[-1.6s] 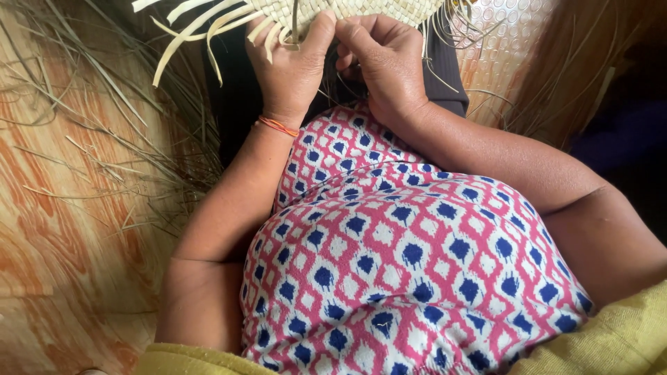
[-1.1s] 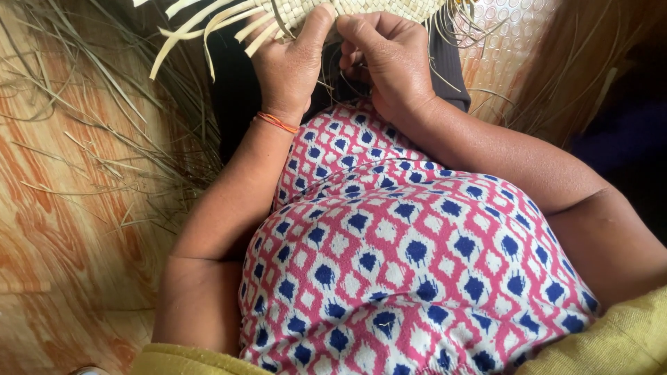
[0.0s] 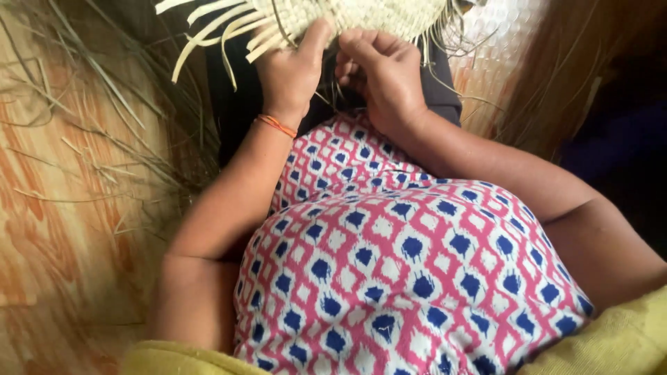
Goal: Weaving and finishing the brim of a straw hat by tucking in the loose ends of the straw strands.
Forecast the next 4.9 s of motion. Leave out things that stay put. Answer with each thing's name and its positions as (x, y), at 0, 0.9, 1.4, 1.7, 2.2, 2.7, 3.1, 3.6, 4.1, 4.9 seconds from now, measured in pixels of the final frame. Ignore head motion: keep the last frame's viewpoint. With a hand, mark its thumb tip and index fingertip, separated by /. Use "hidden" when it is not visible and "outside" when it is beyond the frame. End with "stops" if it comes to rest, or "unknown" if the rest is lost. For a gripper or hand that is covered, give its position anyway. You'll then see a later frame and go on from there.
woven straw hat: (349, 12) (271, 43) (275, 47) (251, 49) (309, 33) outside outside outside outside (329, 19)
left hand: (321, 10)/(318, 21) (324, 25)/(323, 41) (324, 26)/(320, 39) (316, 27)/(315, 36) (234, 46)/(201, 34) (322, 37)/(331, 23) (282, 9)/(286, 12) (333, 30)/(336, 27) (163, 58)/(153, 45) (317, 28)/(303, 10)
right hand: (351, 27)/(348, 33) (348, 36)/(347, 44) (346, 36)/(348, 46) (348, 38)/(348, 42) (349, 38)/(341, 24) (335, 44)/(331, 45) (332, 52)/(332, 54) (336, 47)/(333, 49) (340, 48)/(339, 43) (341, 53)/(341, 52)

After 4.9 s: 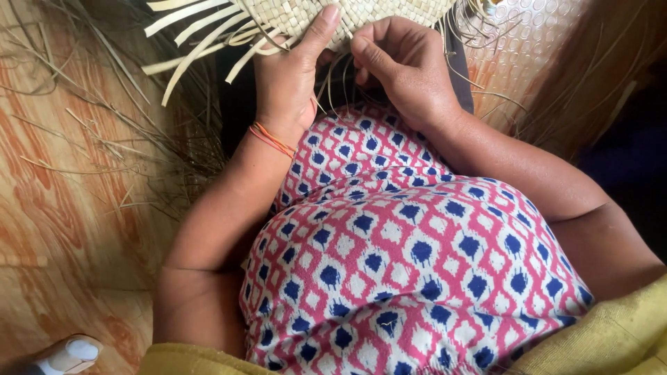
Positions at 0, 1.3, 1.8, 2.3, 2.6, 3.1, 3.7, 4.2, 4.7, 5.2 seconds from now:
woven straw hat: (344, 10) (320, 20) (313, 22) (313, 25) (311, 26) (315, 21) (298, 29) (333, 37) (313, 23) outside
left hand: (331, 20)/(317, 0) (329, 21)/(341, 15) (329, 22)/(343, 11) (331, 24)/(344, 13) (329, 26)/(342, 17) (330, 25)/(342, 21) (328, 22)/(315, 41) (317, 26)/(309, 21) outside (271, 31)/outside
right hand: (355, 47)/(355, 46) (360, 39)/(358, 41) (363, 35)/(362, 45) (363, 36)/(365, 43) (361, 37)/(365, 44) (357, 37)/(361, 44) (347, 32)/(351, 41) (346, 65)/(348, 58) (332, 12)/outside (307, 22)/(302, 11)

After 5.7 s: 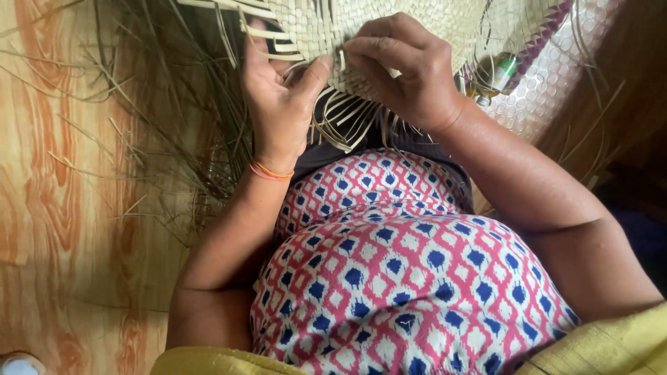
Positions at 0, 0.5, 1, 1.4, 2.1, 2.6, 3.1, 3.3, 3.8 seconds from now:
woven straw hat: (365, 12) (392, 1) outside outside outside outside (392, 2) (395, 8) (388, 20)
left hand: (328, 65)/(285, 9) (329, 60)/(288, 15) (328, 55)/(287, 14) (337, 63)/(307, 25) (341, 56)/(308, 9) (342, 52)/(314, 14) (336, 66)/(320, 40) (334, 67)/(309, 44) (341, 72)/(318, 50)
right hand: (355, 57)/(350, 47) (352, 53)/(340, 41) (341, 41)/(340, 36) (349, 47)/(328, 37) (352, 55)/(345, 44) (359, 54)/(359, 50) (360, 74)/(359, 64) (372, 73)/(376, 64) (365, 95)/(360, 81)

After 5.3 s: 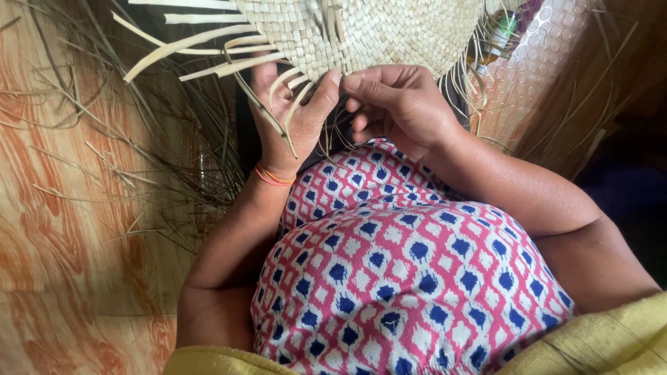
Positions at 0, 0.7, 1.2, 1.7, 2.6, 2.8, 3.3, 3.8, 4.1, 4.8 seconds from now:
woven straw hat: (365, 29) (370, 31) (366, 30) (360, 30) outside outside outside outside outside outside
left hand: (333, 82)/(295, 44) (342, 90)/(317, 66) (338, 95)/(308, 80) (333, 97)/(299, 80) (381, 97)/(400, 76) (378, 86)/(390, 84) (359, 91)/(372, 87) (296, 21)/(311, 11) (355, 82)/(382, 77) (278, 87)/(289, 98)
right hand: (356, 83)/(347, 88) (362, 81)/(359, 84) (358, 86)/(353, 91) (353, 86)/(354, 90) (374, 91)/(376, 94) (373, 94)/(372, 91) (371, 103)/(365, 100) (368, 99)/(366, 100) (366, 92)/(358, 92) (367, 98)/(359, 92)

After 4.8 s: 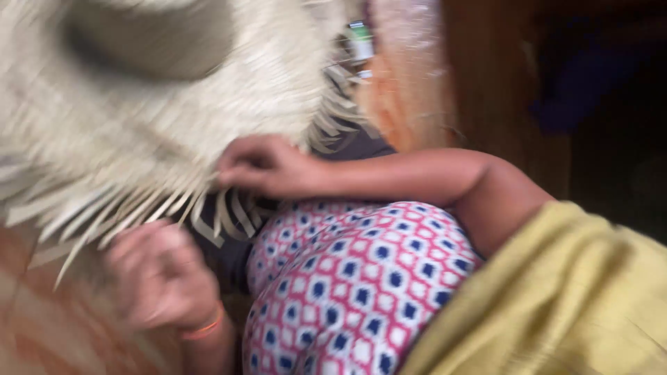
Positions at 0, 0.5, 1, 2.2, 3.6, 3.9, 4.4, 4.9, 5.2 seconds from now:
woven straw hat: (156, 73) (202, 123) (205, 132) (206, 134) (208, 132) (208, 132) (207, 128) (197, 94) (177, 75)
left hand: (137, 233)/(148, 237) (170, 194)/(180, 191) (198, 167)/(199, 184) (205, 167)/(223, 179) (207, 165)/(221, 195) (206, 165)/(219, 198) (212, 161)/(217, 191) (221, 156)/(223, 168) (219, 148)/(225, 155)
right hand: (226, 189)/(222, 186) (230, 176)/(234, 171) (230, 166)/(233, 168) (235, 157)/(243, 165) (234, 159)/(235, 163) (235, 160)/(234, 163) (233, 164)/(237, 165) (235, 162)/(243, 159) (233, 149)/(241, 149)

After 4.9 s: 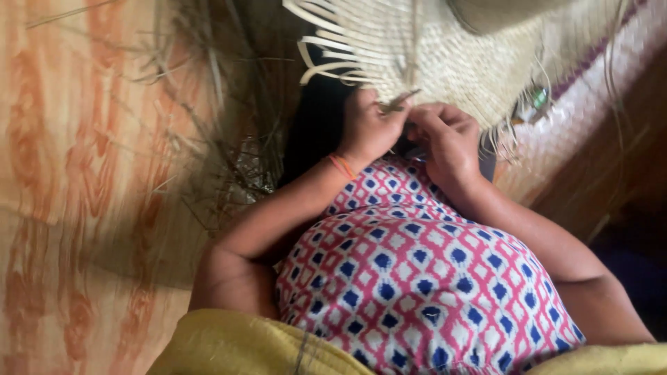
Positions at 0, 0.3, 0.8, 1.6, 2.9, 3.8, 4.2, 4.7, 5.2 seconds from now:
woven straw hat: (448, 42) (449, 15) (441, 11) (438, 69) (432, 83) (446, 81) (435, 82) (424, 81) (420, 83)
left hand: (405, 99)/(387, 108) (401, 91)/(388, 99) (403, 88)/(395, 87) (407, 100)/(402, 96) (412, 99)/(405, 104) (444, 130)/(448, 123) (421, 106)/(427, 104) (413, 139)/(416, 120) (394, 114)/(389, 109)
right hand: (410, 112)/(414, 116) (409, 102)/(413, 107) (413, 93)/(417, 99) (418, 114)/(416, 113) (413, 113)/(411, 118) (418, 120)/(416, 116) (418, 120)/(411, 117) (415, 125)/(415, 118) (415, 129)/(415, 124)

